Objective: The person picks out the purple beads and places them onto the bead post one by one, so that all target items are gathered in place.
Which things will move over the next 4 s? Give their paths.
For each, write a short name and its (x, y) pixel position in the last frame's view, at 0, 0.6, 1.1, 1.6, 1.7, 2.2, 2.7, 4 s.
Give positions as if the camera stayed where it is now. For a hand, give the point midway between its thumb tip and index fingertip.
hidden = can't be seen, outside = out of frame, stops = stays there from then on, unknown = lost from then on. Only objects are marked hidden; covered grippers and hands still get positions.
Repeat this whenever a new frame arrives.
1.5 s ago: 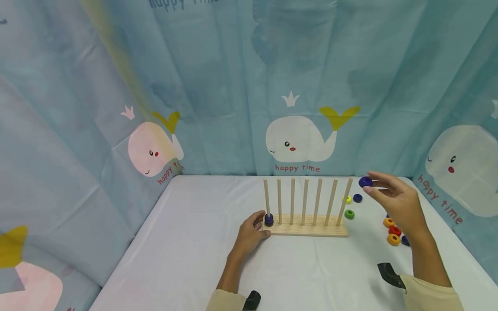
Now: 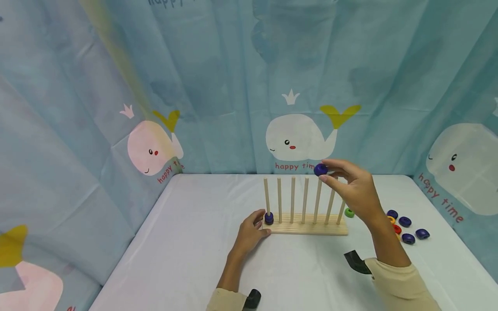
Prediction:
purple bead: (321, 170) (297, 174) (285, 175) (278, 175) (276, 175) (271, 175) (268, 175) (269, 212)
right hand: (320, 172) (294, 176) (281, 176) (273, 175) (272, 176) (266, 176) (263, 176) (294, 175)

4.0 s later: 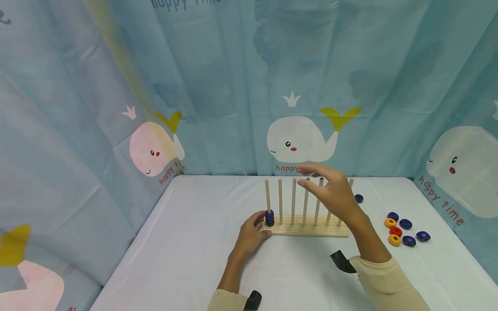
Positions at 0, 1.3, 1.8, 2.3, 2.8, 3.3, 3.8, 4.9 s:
right hand: (294, 177) (358, 181) (382, 186) (407, 191) (418, 200) (422, 213) (422, 224) (424, 229)

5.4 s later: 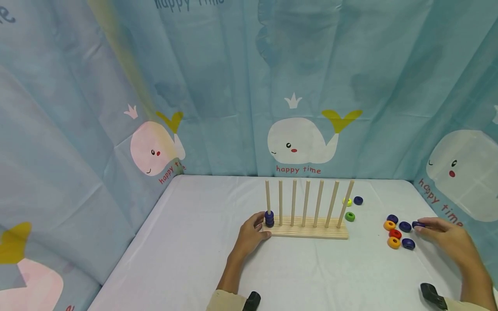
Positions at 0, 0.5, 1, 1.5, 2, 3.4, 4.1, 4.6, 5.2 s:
purple bead: (418, 225) (409, 217) (399, 212) (395, 207) (391, 200) (365, 172) (343, 171) (328, 174) (312, 175)
right hand: (420, 225) (409, 217) (399, 212) (394, 207) (389, 201) (363, 174) (339, 174) (325, 176) (308, 177)

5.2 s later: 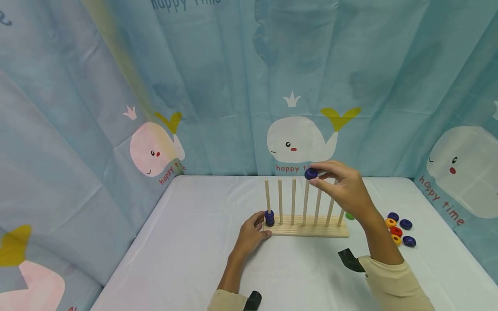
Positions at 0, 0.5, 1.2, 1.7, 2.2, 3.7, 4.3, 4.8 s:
purple bead: (311, 174) (297, 176) (281, 179) (275, 179) (269, 178) (269, 209) stops
right hand: (307, 176) (293, 178) (276, 180) (269, 181) (264, 181) (293, 176) (324, 176) (353, 178)

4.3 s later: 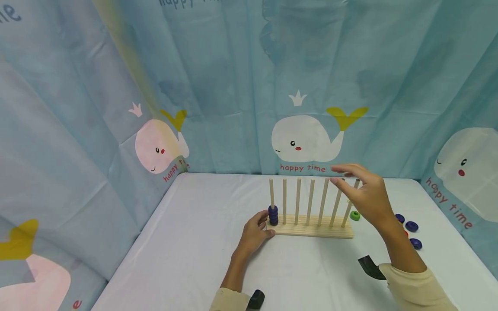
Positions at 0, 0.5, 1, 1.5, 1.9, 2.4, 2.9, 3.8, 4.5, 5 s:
purple bead: (412, 226) (412, 226) (412, 226) (412, 226) (412, 226) (412, 226) (412, 226) (411, 226) (411, 226) (411, 212)
right hand: (330, 176) (359, 179) (382, 188) (398, 194) (407, 197) (413, 204) (413, 213) (412, 224) (412, 228) (414, 211)

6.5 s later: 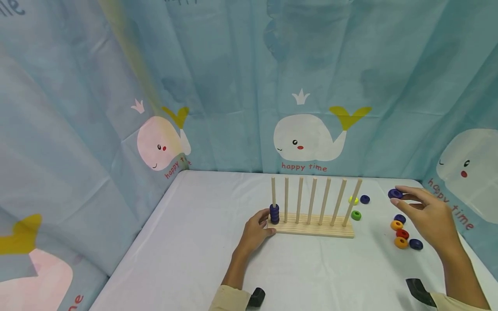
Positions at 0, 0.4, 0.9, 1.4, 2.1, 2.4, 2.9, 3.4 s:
purple bead: (395, 194) (390, 189) (380, 178) (361, 171) (342, 171) (333, 170) (315, 171) (301, 172)
right hand: (393, 196) (388, 189) (379, 180) (359, 173) (340, 172) (331, 171) (312, 171) (296, 173)

